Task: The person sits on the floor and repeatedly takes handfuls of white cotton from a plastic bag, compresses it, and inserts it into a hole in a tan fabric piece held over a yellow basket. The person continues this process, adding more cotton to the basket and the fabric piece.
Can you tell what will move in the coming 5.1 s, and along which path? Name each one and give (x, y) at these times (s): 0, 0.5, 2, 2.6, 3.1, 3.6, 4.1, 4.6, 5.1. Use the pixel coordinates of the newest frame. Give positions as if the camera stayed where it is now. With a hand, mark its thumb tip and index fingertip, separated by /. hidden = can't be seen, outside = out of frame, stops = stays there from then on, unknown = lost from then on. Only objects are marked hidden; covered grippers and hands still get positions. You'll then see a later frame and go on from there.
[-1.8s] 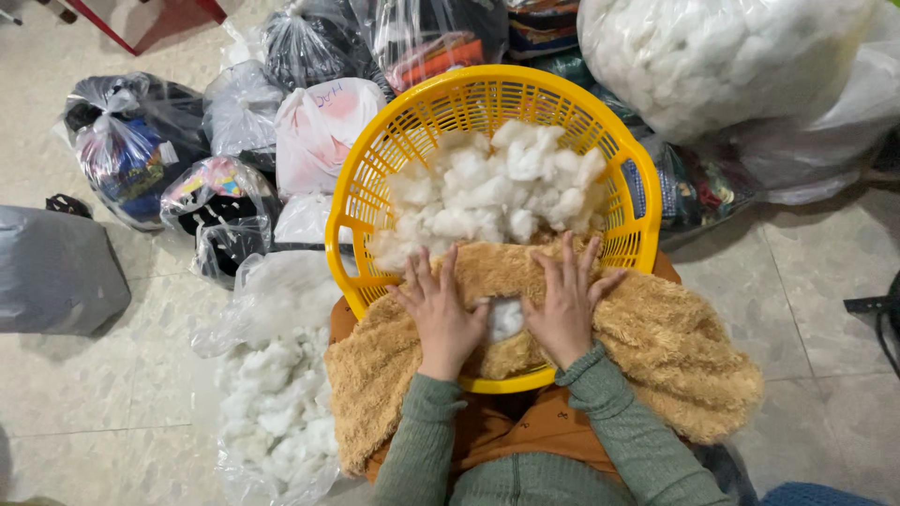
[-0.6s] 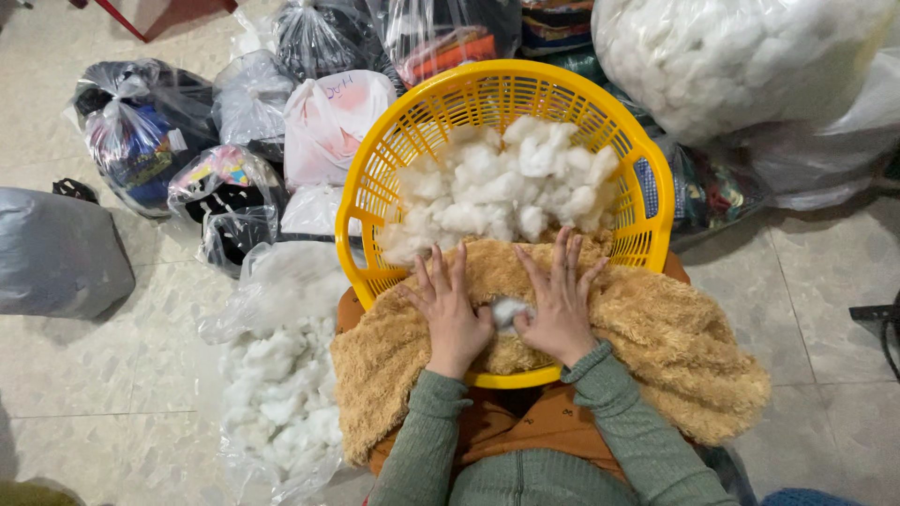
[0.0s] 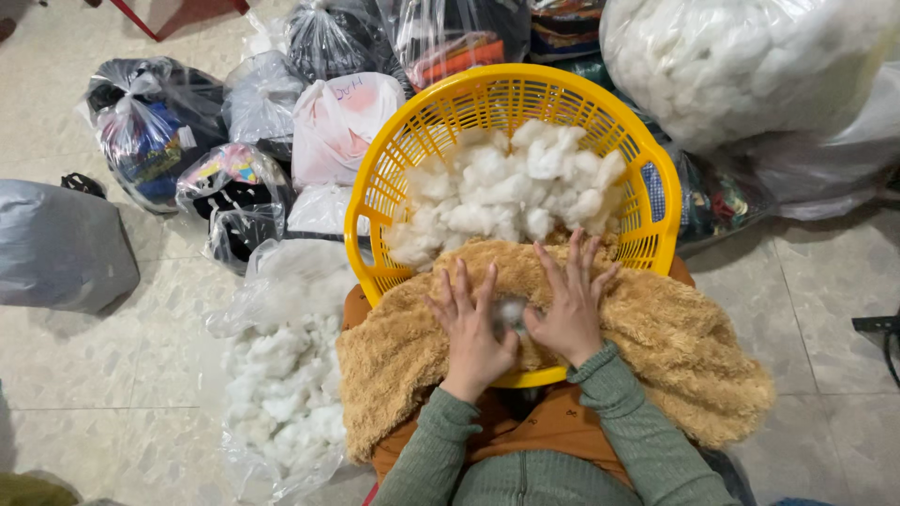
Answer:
left hand: (511, 324)/(490, 262) (510, 312)/(480, 248) (506, 323)/(506, 315) (507, 313)/(491, 289) (483, 268)/(481, 221) (500, 299)/(501, 241) (469, 276)/(481, 218) (501, 306)/(482, 232) (488, 282)/(470, 226)
right hand: (526, 306)/(543, 241) (527, 312)/(547, 240) (529, 292)/(538, 268) (533, 301)/(543, 234) stops

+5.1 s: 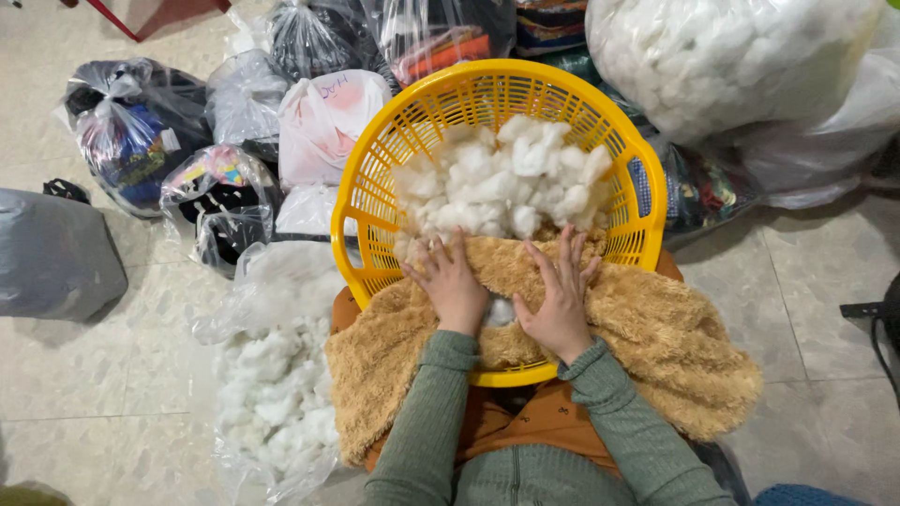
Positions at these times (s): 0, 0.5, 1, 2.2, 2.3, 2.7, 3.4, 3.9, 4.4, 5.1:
small white cotton tuft: hidden hidden hidden (480, 296) (486, 299) (491, 314) (497, 309) (511, 307) (518, 301) hidden
left hand: (476, 282)/(456, 226) (491, 292)/(465, 231) (480, 202)/(465, 169) (463, 311)/(470, 307) (479, 326)/(484, 318) (489, 306)/(474, 275) (494, 319)/(470, 258) (493, 275)/(483, 204) (520, 308)/(504, 232) (506, 294)/(489, 227)
right hand: (515, 295)/(528, 240) (504, 305)/(517, 247) (506, 292)/(523, 247) (513, 285)/(520, 250) (512, 288)/(519, 252) (502, 303)/(512, 254) (514, 301)/(531, 237) (521, 293)/(550, 232) (537, 288)/(545, 233) (520, 294)/(545, 236)

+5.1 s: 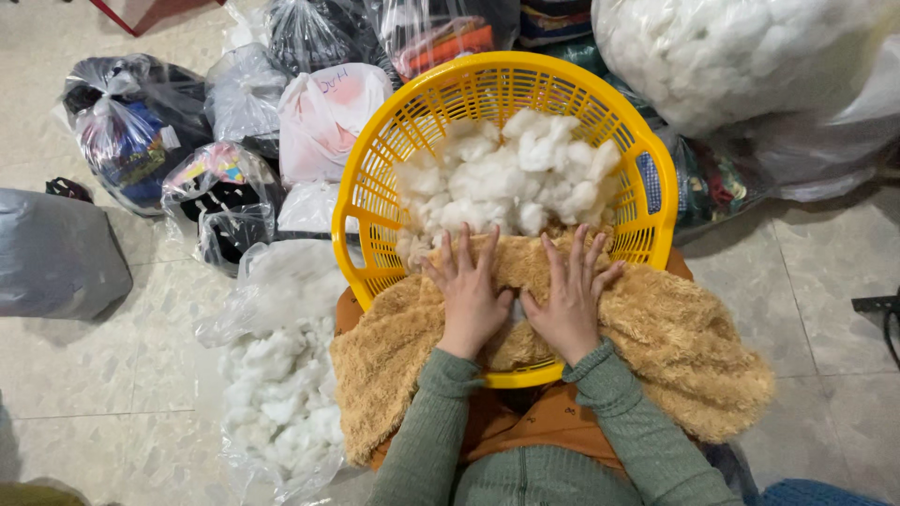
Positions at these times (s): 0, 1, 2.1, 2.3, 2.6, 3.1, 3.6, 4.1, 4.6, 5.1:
tan plush fabric piece: (546, 326) (552, 326) (543, 329) (551, 328) (500, 321) (484, 313) (517, 328) (520, 335) (544, 363) (550, 348)
left hand: (511, 294)/(493, 226) (469, 306)/(458, 238) (507, 305)/(484, 240) (509, 308)/(488, 247) (504, 296)/(477, 237) (493, 293)/(460, 233) (492, 313)/(473, 263) (497, 340)/(486, 338) (494, 359)/(483, 362) (477, 342)/(468, 299)
right hand: (525, 293)/(550, 235) (544, 301)/(526, 240) (518, 303)/(537, 238) (518, 303)/(531, 239) (514, 291)/(525, 226) (504, 291)/(509, 223) (517, 312)/(511, 252) (552, 325)/(526, 279) (581, 314)/(566, 265) (564, 323)/(541, 277)

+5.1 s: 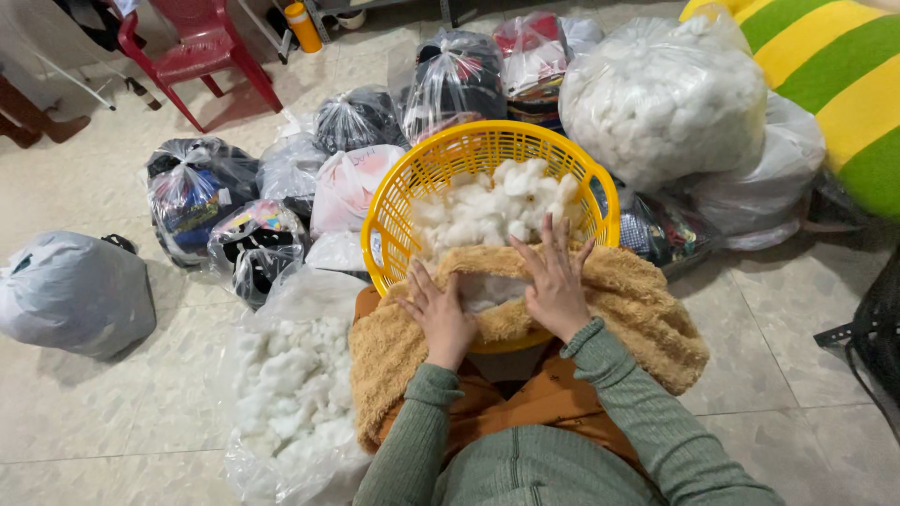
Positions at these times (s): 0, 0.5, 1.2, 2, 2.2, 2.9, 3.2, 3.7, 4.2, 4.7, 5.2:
small white cotton tuft: hidden hidden hidden hidden hidden hidden hidden hidden (458, 196) (481, 274) (507, 317)
left hand: (463, 311)/(457, 273) (500, 296)/(471, 259) (506, 297)/(492, 247) (513, 348)/(516, 321) (512, 318)/(504, 280) (505, 306)/(498, 277) (479, 256)/(473, 242) (499, 226)/(484, 194) (458, 209)/(450, 197) (479, 285)/(463, 265) (505, 337)/(511, 316)
right hand: (533, 283)/(512, 234) (542, 291)/(527, 237) (530, 299)/(536, 255) (530, 323)/(543, 281) (523, 322)/(538, 270) (512, 313)/(516, 246) (522, 302)/(531, 237) (519, 306)/(527, 244) (515, 306)/(525, 245) (512, 297)/(522, 252) (515, 294)/(526, 252)

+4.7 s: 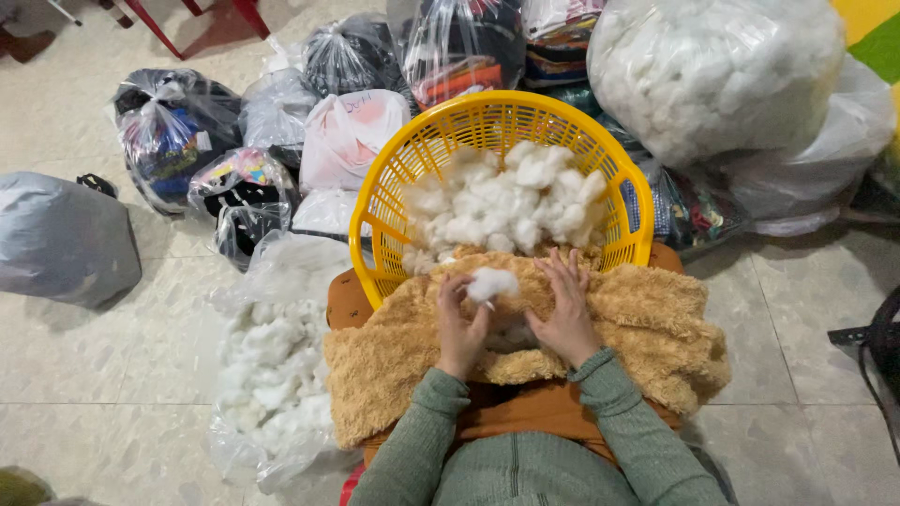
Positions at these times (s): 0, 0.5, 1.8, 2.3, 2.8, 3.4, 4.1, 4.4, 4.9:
small white cotton tuft: (491, 285) (518, 339) hidden hidden hidden hidden hidden hidden hidden
large white cotton clump: hidden hidden hidden hidden hidden (583, 193) (572, 196) (574, 196) (505, 244)
left hand: (487, 298)/(470, 275) (513, 360)/(522, 337) (493, 318)/(474, 255) (507, 325)/(478, 258) (503, 299)/(472, 258) (497, 304)/(473, 266) (491, 300)/(473, 265) (490, 302)/(473, 266) (490, 302)/(451, 262)
right hand: (524, 308)/(538, 258) (527, 305)/(543, 260) (542, 316)/(528, 256) (541, 322)/(531, 254) (536, 322)/(536, 255) (542, 232)/(574, 189) (564, 220)/(574, 213) (572, 211)/(578, 211) (531, 256)/(531, 240)

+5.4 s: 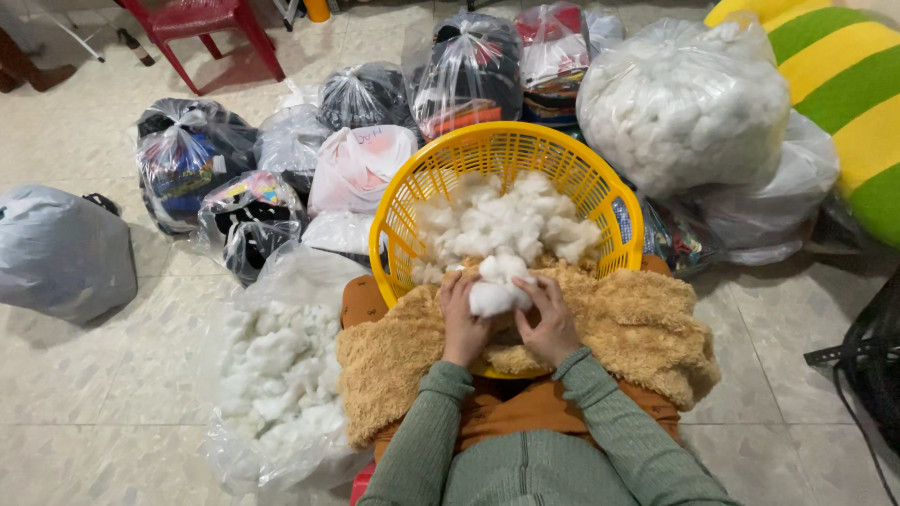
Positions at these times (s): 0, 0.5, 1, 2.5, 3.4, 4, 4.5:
large white cotton clump: (499, 287) (520, 300) (506, 312) (524, 338) hidden hidden hidden
left hand: (490, 311)/(485, 280) (510, 329)/(517, 301) (505, 310)/(493, 279) (519, 340)/(500, 294) (514, 330)/(486, 269) (511, 337)/(486, 272) (496, 336)/(487, 271)
right hand: (519, 313)/(518, 278) (530, 323)/(537, 290) (531, 333)/(527, 329) (535, 330)/(545, 269) (527, 336)/(541, 269) (524, 340)/(537, 272) (542, 333)/(545, 266)

